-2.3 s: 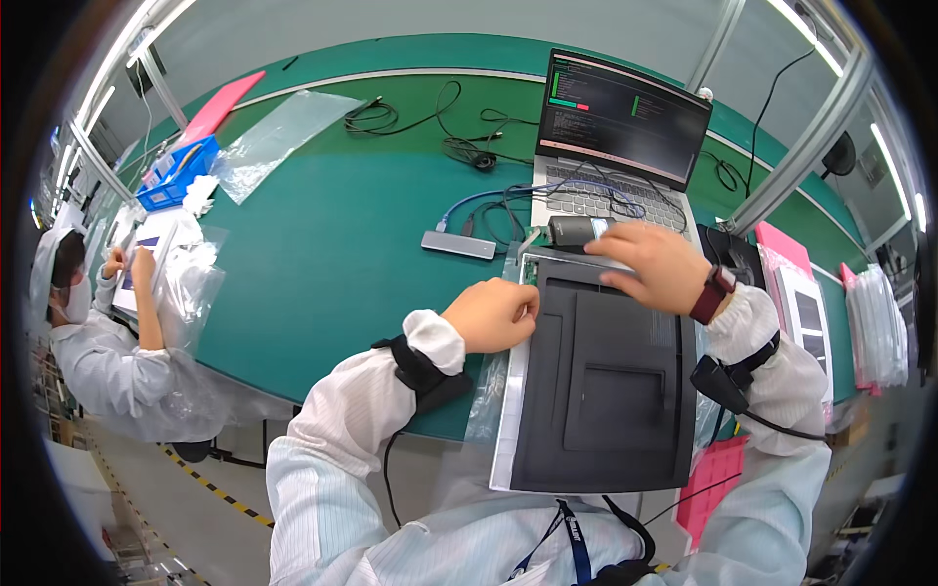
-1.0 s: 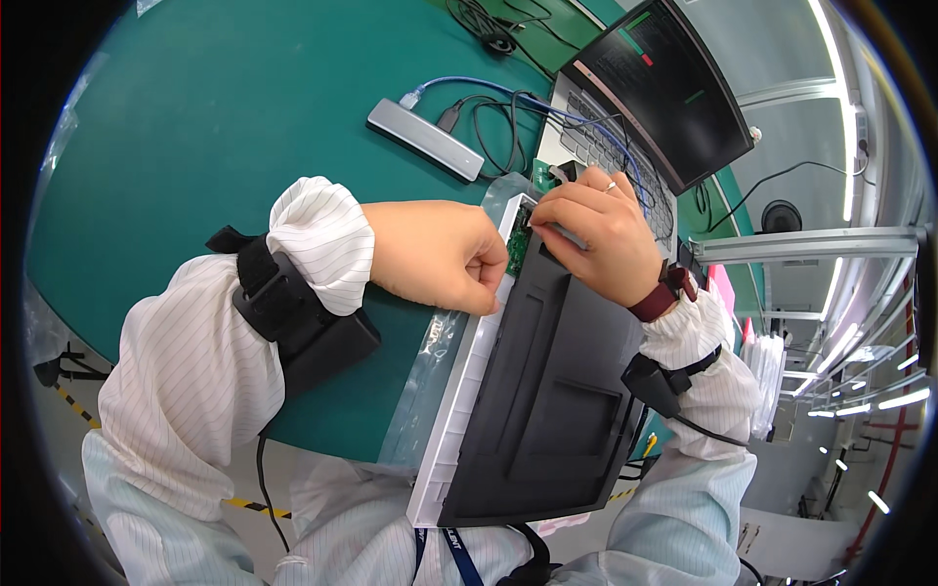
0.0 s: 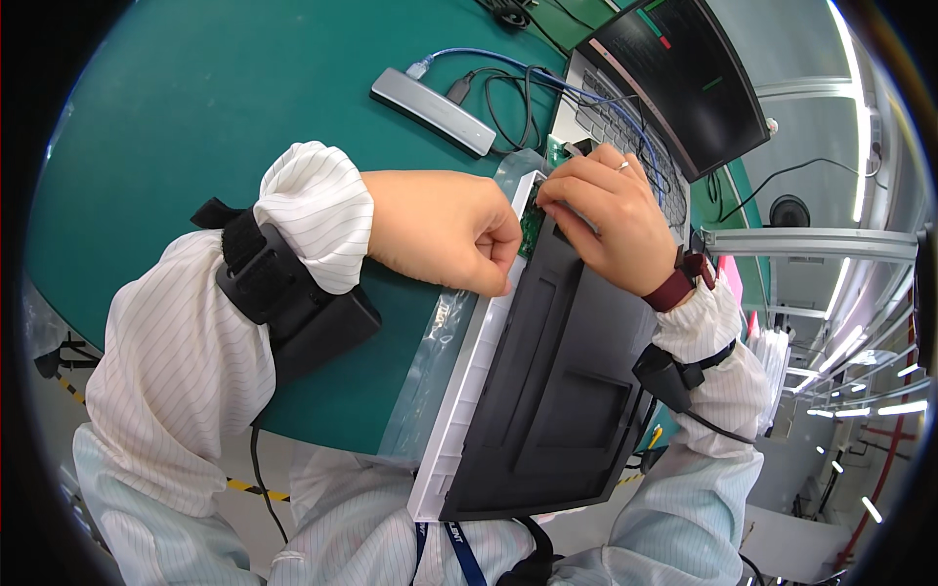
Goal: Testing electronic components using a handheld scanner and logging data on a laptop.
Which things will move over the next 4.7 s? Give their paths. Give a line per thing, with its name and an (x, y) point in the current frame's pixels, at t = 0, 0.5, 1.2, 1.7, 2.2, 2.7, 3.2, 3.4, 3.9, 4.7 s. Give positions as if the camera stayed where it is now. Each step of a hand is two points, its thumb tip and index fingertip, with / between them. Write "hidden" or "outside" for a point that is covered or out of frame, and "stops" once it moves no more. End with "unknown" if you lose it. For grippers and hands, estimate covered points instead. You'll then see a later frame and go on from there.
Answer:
black handheld scanner with ribbon cable: (585, 149) (583, 148) (581, 145) (601, 182) stops

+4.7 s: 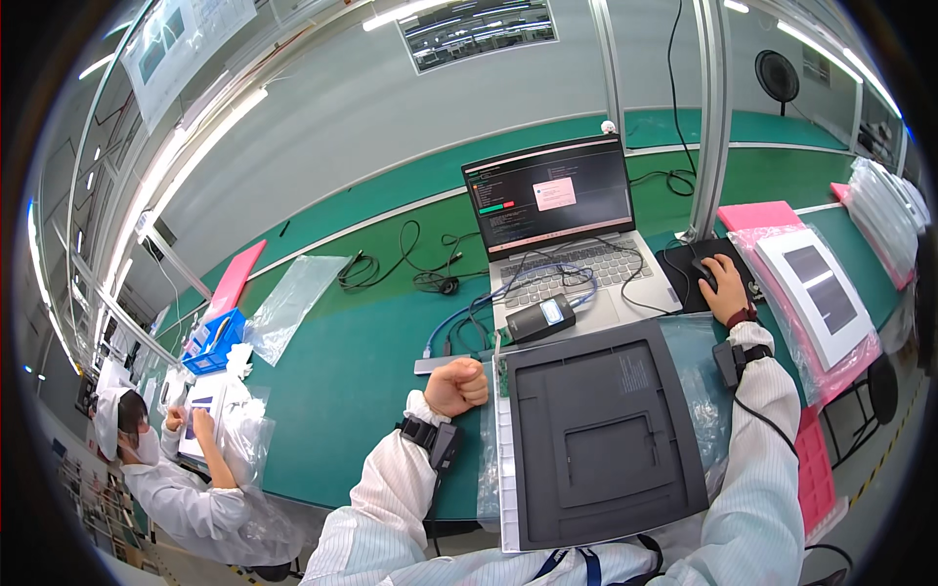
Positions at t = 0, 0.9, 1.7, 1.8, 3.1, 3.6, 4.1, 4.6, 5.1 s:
left hand: (472, 368)/(455, 381) (490, 361)/(483, 379) (490, 393)/(494, 387) (491, 394)/(494, 387) (500, 395)/(489, 400) (497, 390)/(492, 389) (467, 358)/(470, 365) (467, 362)/(469, 370) (469, 366)/(473, 372)
right hand: (704, 284)/(706, 261) (558, 366)/(535, 361) (519, 381)/(502, 373) (519, 381)/(503, 373) (518, 387)/(500, 376) (525, 376)/(505, 362) (711, 267)/(718, 248) (703, 276)/(707, 258) (702, 278)/(706, 257)

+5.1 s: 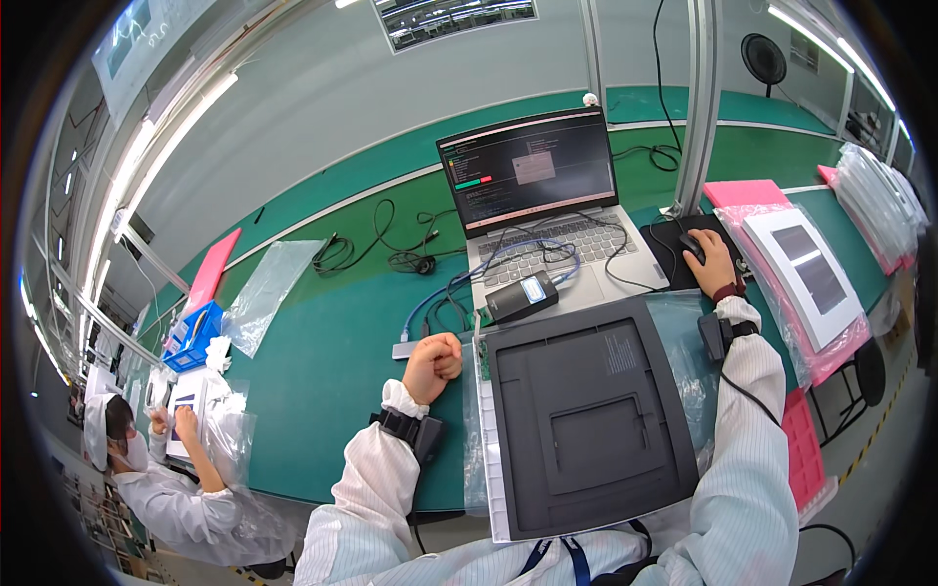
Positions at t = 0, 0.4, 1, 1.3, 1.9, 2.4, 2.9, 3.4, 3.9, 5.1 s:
left hand: (449, 348)/(453, 355) (449, 344)/(454, 353) outside outside unknown
right hand: (689, 254)/(693, 233) (689, 253)/(696, 229) (684, 247)/(699, 230) (700, 238)/(712, 223) outside/(662, 583) outside outside outside outside outside

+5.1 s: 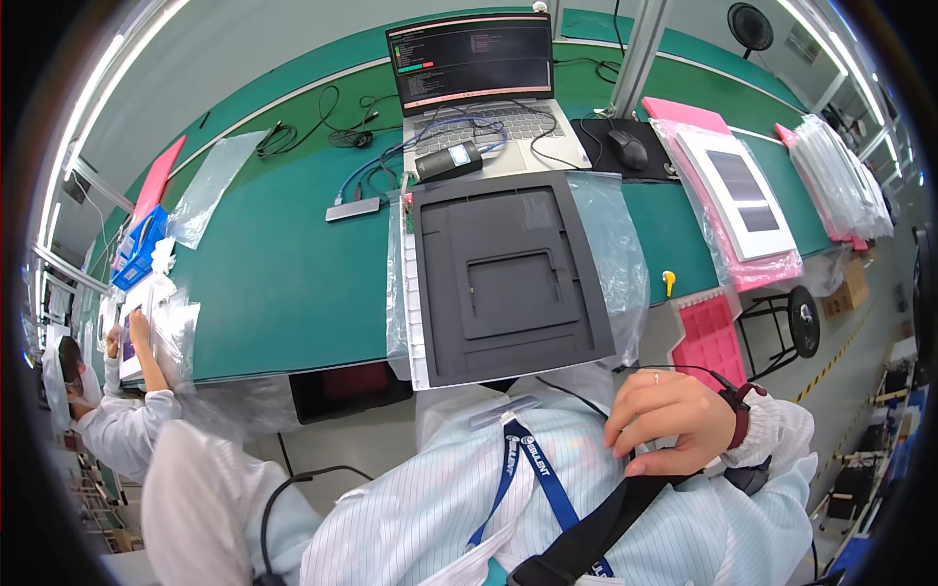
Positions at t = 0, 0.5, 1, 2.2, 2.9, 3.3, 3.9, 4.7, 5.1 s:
left hand: outside outside outside outside outside outside (393, 249)/(408, 255) (350, 197)/(354, 219) (350, 197)/(352, 218)
right hand: (627, 474)/(622, 456) (595, 548)/(559, 523) (539, 501)/(500, 495) (483, 535)/(439, 533) (498, 507)/(459, 521) (499, 521)/(460, 521) (616, 191)/(615, 175) (615, 164)/(621, 141) (615, 164)/(621, 137)

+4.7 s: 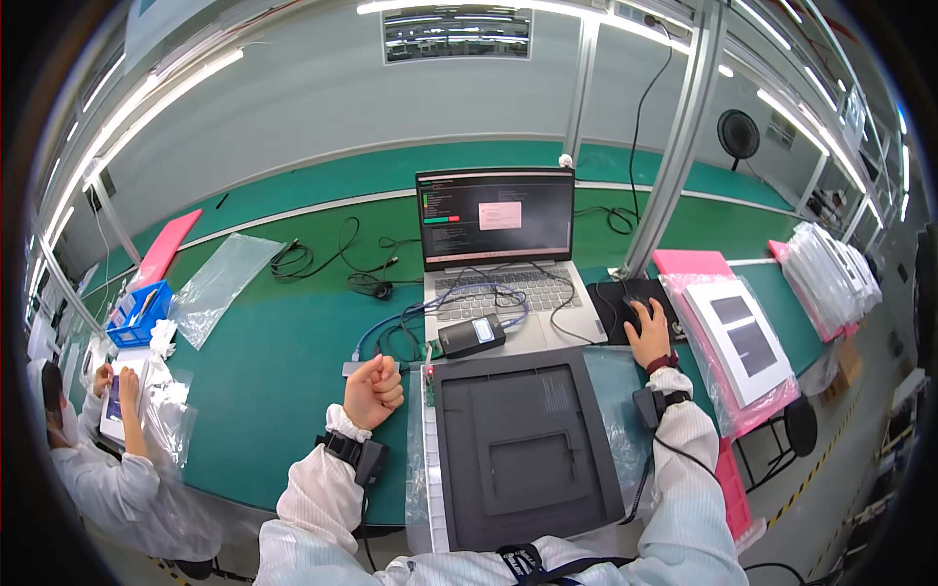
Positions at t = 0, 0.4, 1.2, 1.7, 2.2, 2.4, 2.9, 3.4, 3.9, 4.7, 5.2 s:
left hand: (378, 353)/(380, 376) (377, 353)/(378, 375) (412, 371)/(401, 382) (411, 383)/(412, 382) (418, 397)/(423, 392) (416, 399)/(423, 392) (422, 405)/(426, 399) (424, 404)/(420, 403) (423, 403)/(423, 399) (379, 363)/(392, 374) (377, 364)/(389, 377)
right hand: (630, 325)/(637, 302) (630, 325)/(637, 299) (644, 318)/(652, 298) (474, 402)/(457, 391) (449, 392)/(431, 384) (449, 393)/(430, 385) (445, 393)/(429, 384) (438, 396)/(426, 385) (442, 392)/(429, 384) (630, 309)/(639, 295) (632, 306)/(650, 287)

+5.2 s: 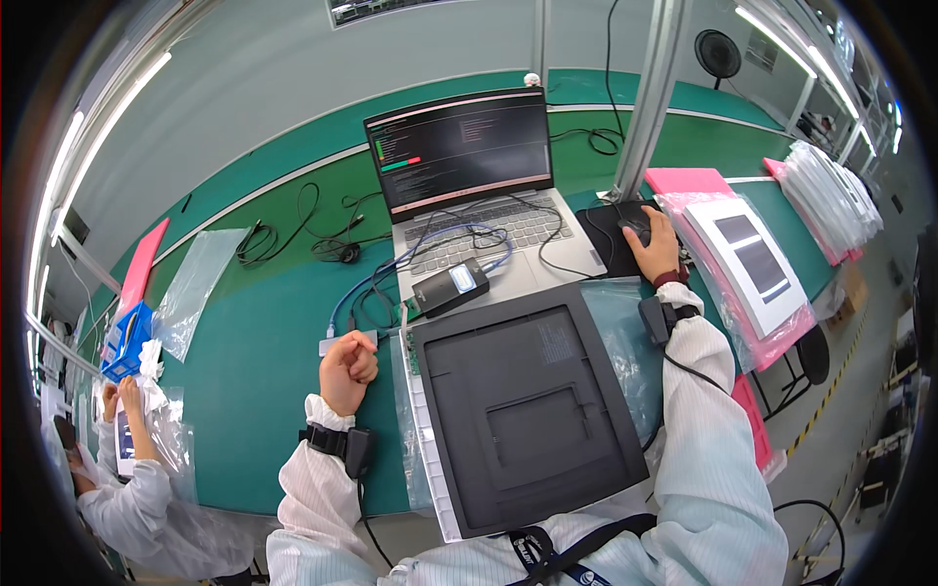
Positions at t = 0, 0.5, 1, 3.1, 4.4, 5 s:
black computer mouse: (636, 226) (647, 217) (660, 218) (639, 233) stops
left hand: (352, 339)/(367, 350) (336, 331)/(347, 340) (332, 331)/(350, 341) (347, 337)/(351, 340) (352, 343)/(359, 345) (346, 339)/(351, 341)
right hand: (628, 230)/(644, 208) (632, 212)/(654, 205) (644, 208)/(664, 208) (651, 216)/(663, 218) (650, 214)/(655, 226) (649, 214)/(655, 230)

